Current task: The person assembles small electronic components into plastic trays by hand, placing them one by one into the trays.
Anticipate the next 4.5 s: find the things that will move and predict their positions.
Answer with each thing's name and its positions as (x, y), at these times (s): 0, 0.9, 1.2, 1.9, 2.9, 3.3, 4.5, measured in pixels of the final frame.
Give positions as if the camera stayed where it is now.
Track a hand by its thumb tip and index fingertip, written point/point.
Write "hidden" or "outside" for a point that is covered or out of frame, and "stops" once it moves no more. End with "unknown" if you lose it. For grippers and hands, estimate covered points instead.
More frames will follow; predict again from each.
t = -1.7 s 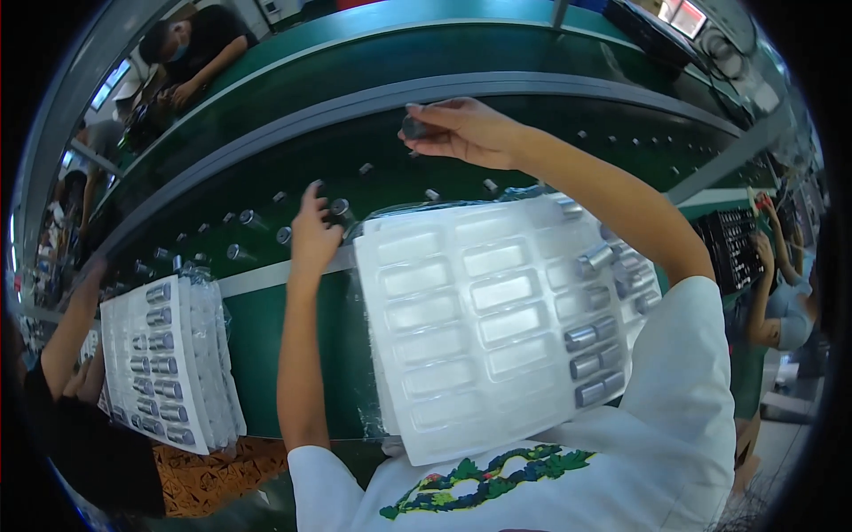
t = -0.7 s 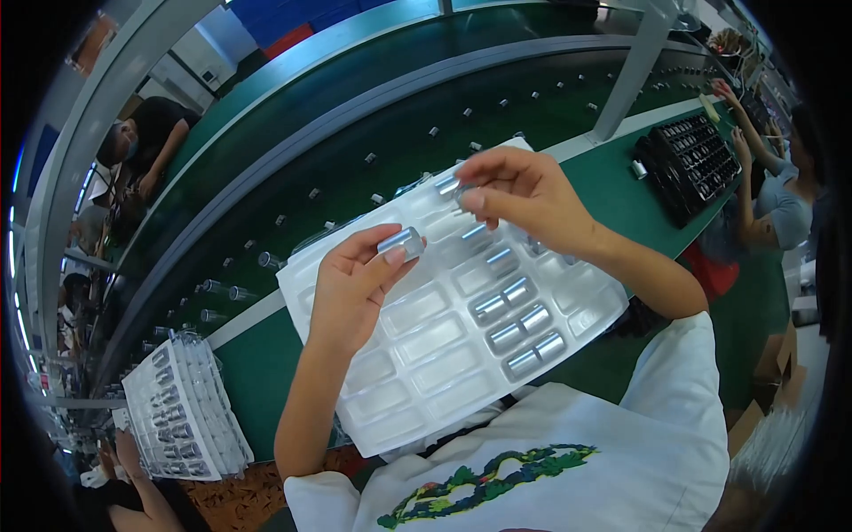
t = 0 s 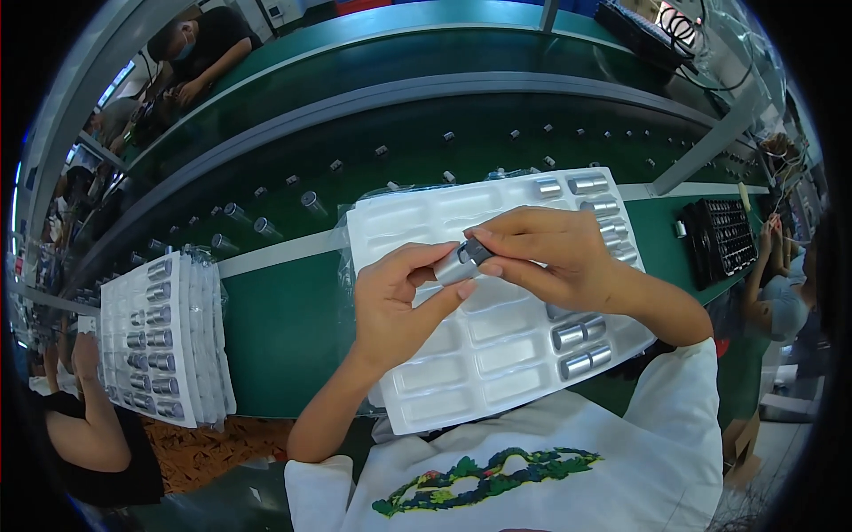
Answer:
dark round electronic insert: (478, 249) (361, 191) (343, 193) stops
silver cylindrical shell: (454, 266) (361, 198) (344, 198) stops
dark round electronic insert: hidden (377, 137) (570, 74) (618, 224) (368, 193) (346, 161) (387, 181)
silver cylindrical shell: hidden hidden hidden (553, 235) (361, 207) (342, 168) (390, 186)
left hand: (467, 290)/(458, 246) (371, 204)/(359, 181) (335, 186)/(330, 150) (542, 251)/(542, 216) (396, 207)/(374, 193) (364, 175)/(349, 160) (547, 197)/(536, 175)
right hand: (499, 271)/(478, 237) (377, 157)/(380, 136) (562, 85)/(541, 78) (592, 247)/(590, 213) (413, 233)/(379, 180) (420, 176)/(403, 156) (598, 196)/(590, 176)

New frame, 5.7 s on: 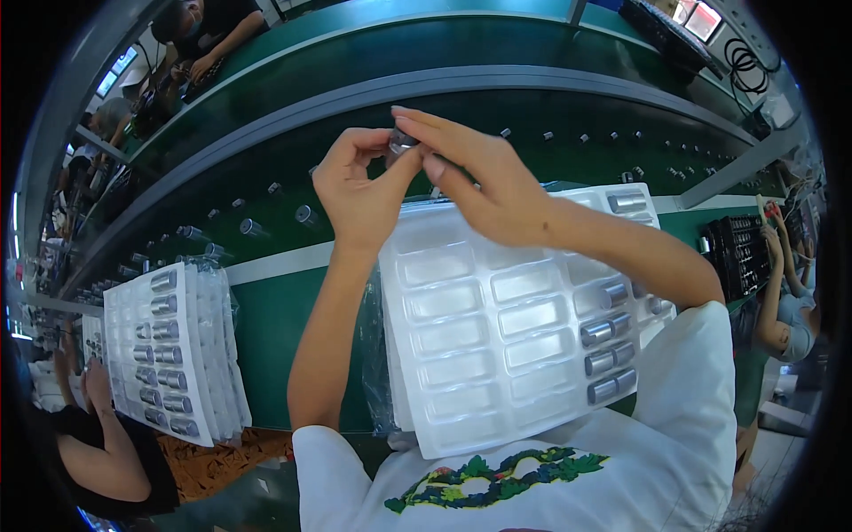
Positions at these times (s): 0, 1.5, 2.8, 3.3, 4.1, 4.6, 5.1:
dark round electronic insert: (402, 136) (342, 186) stops
silver cylindrical shell: (398, 146) (345, 192) stops
dark round electronic insert: hidden (615, 130) (598, 240) (592, 261) (552, 286) (546, 294) (542, 294)
silver cylindrical shell: hidden hidden (566, 246) (549, 260) (540, 294) (526, 300) (524, 298)
left hand: (423, 149)/(400, 135) (368, 159)/(382, 125) (577, 270)/(580, 231) (561, 284)/(554, 230) (547, 319)/(552, 277) (540, 325)/(542, 289) (537, 321)/(537, 288)
right hand: (435, 169)/(407, 125) (637, 128)/(620, 128) (609, 268)/(611, 235) (603, 288)/(612, 248) (583, 313)/(571, 284) (568, 302)/(562, 298) (559, 303)/(557, 301)

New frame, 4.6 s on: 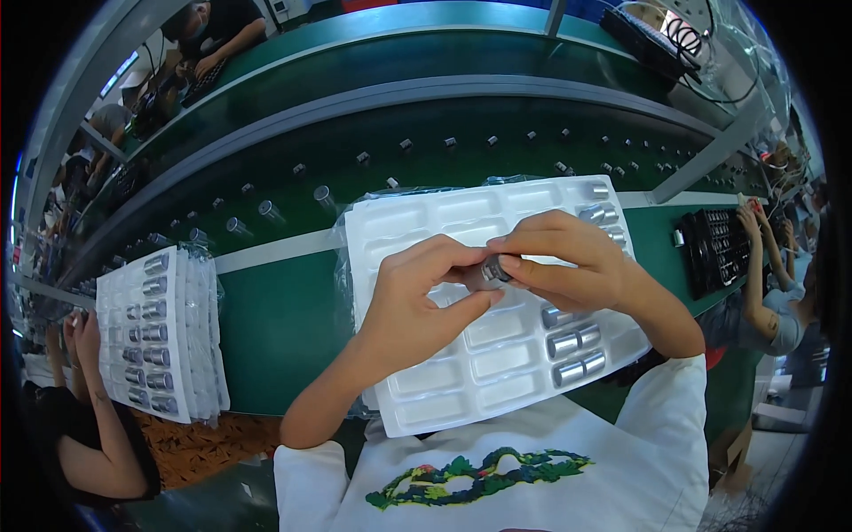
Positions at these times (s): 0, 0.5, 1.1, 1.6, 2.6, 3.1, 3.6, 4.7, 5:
dark round electronic insert: (498, 267) (510, 267) (497, 275) (299, 192) (319, 191) stops
silver cylindrical shell: (479, 275) (494, 273) (482, 284) (295, 200) (322, 196) stops
dark round electronic insert: hidden hidden hidden hidden (622, 132) (637, 199) (605, 219) (579, 247) (553, 253)
silver cylindrical shell: hidden hidden hidden hidden hidden (590, 209) (579, 227) (547, 253) (540, 257)
left hand: (491, 296)/(490, 260) (490, 294)/(486, 260) (468, 287)/(476, 250) (299, 188)/(284, 177) (351, 152)/(378, 134) (580, 222)/(580, 203) (573, 255)/(577, 210) (553, 274)/(551, 241) (551, 278)/(548, 249)
right hand: (518, 273)/(504, 262) (509, 274)/(502, 267) (468, 274)/(442, 263) (344, 224)/(333, 210) (629, 126)/(607, 119) (628, 219)/(630, 187) (598, 247)/(602, 207) (579, 271)/(579, 230) (561, 272)/(557, 247)

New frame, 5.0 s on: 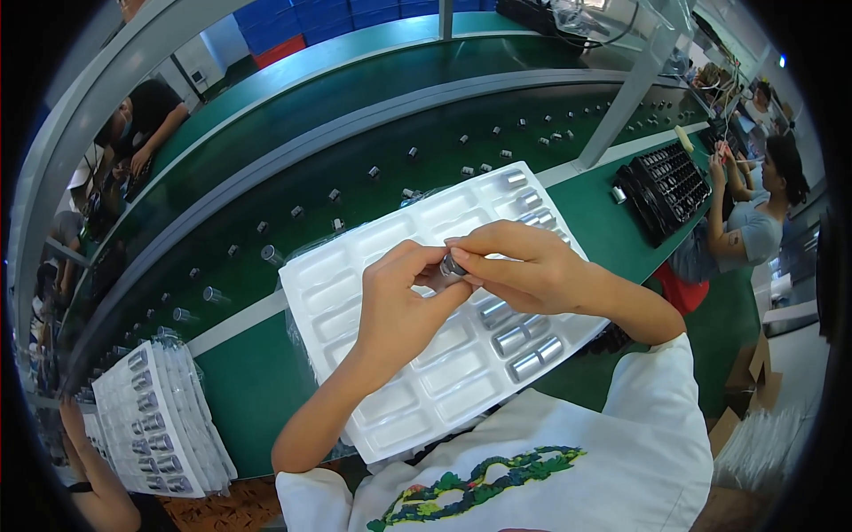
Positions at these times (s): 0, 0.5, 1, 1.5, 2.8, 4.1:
dark round electronic insert: (454, 263) (432, 271) (409, 273) (418, 296) (237, 271) (237, 271)
silver cylindrical shell: (443, 271) (423, 279) (402, 281) (408, 299) (243, 274) (243, 274)
dark round electronic insert: hidden hidden hidden hidden (529, 151) (466, 274)
left hand: (469, 285)/(458, 258) (454, 285)/(439, 261) (445, 284)/(427, 259) (436, 298)/(424, 269) (496, 250)/(489, 225) (471, 293)/(466, 261)
right hand: (476, 276)/(456, 257) (458, 281)/(444, 257) (440, 273)/(428, 256) (419, 271)/(399, 271) (543, 143)/(524, 142) (489, 291)/(475, 272)

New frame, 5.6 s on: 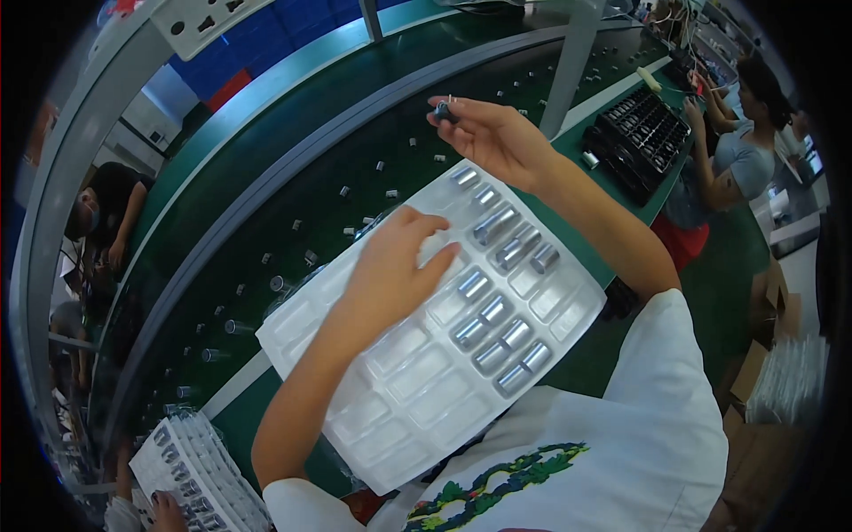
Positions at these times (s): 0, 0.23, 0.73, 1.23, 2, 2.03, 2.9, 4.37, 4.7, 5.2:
dark round electronic insert: (445, 112) (515, 154) (496, 216) (461, 292) (412, 316) (412, 313) (229, 348) (255, 299) stops
silver cylindrical shell: hidden hidden (433, 277) (446, 297) (398, 321) (398, 318) (231, 353) (261, 301) stops
dark round electronic insert: hidden hidden hidden hidden hidden hidden hidden (515, 258) (450, 326) (439, 358)
silver cylindrical shell: hidden hidden hidden hidden hidden hidden hidden (446, 296) (432, 336) (420, 363)
left hand: (442, 248)/(434, 227) (494, 243)/(481, 223) (438, 287)/(444, 244) (459, 345)/(445, 285) (435, 345)/(425, 319) (437, 344)/(426, 318) (231, 349)/(215, 337) (451, 317)/(447, 276) (441, 357)/(430, 321) (428, 367)/(421, 348)
right hand: (457, 103)/(437, 108) (530, 141)/(505, 138) (508, 241)/(493, 202) (484, 321)/(457, 286) (446, 358)/(433, 330) (448, 359)/(437, 331) (285, 284)/(278, 257) (533, 247)/(501, 240) (467, 352)/(454, 314) (461, 374)/(439, 348)

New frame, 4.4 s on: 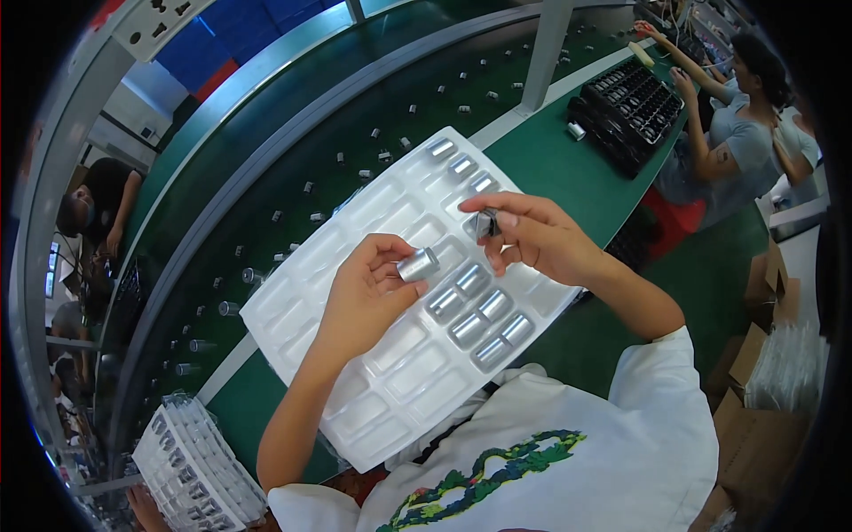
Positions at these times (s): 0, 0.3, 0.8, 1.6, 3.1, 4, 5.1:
dark round electronic insert: (485, 223) (417, 294) (409, 327) (381, 374) (373, 384) (230, 281) hidden
silver cylindrical shell: (417, 265) (402, 306) (392, 333) (373, 382) (365, 388) (227, 288) hidden
dark round electronic insert: hidden hidden hidden hidden hidden (217, 220) (499, 289)
left hand: (422, 286)/(417, 244) (413, 326)/(399, 290) (401, 337)/(391, 318) (396, 383)/(364, 364) (380, 375)/(351, 365) (239, 285)/(227, 274) (199, 266)/(193, 243)
right hand: (501, 211)/(469, 206) (434, 320)/(420, 282) (432, 343)/(408, 317) (369, 385)/(367, 370) (362, 379)/(354, 369) (220, 234)/(219, 217) (495, 314)/(491, 276)

